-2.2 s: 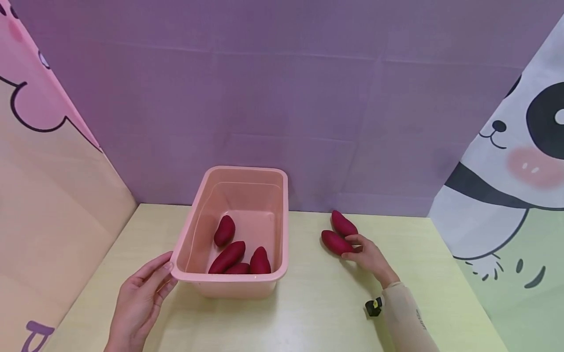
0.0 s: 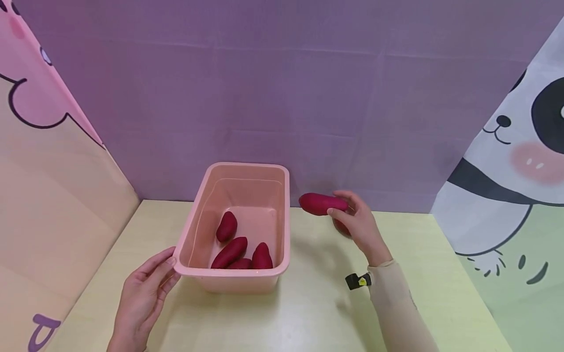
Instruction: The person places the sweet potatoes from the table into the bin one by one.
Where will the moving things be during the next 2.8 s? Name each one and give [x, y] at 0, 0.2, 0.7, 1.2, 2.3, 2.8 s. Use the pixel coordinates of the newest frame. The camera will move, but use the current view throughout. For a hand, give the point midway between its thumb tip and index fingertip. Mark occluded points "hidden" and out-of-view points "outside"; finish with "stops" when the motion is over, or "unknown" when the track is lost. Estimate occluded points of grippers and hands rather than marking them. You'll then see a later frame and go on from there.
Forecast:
dark red sweet potato: [323, 204] [308, 191] [261, 171] [239, 193] [239, 231] [239, 231]
right hand: [320, 201] [305, 188] [258, 166] [234, 189] [235, 200] unknown

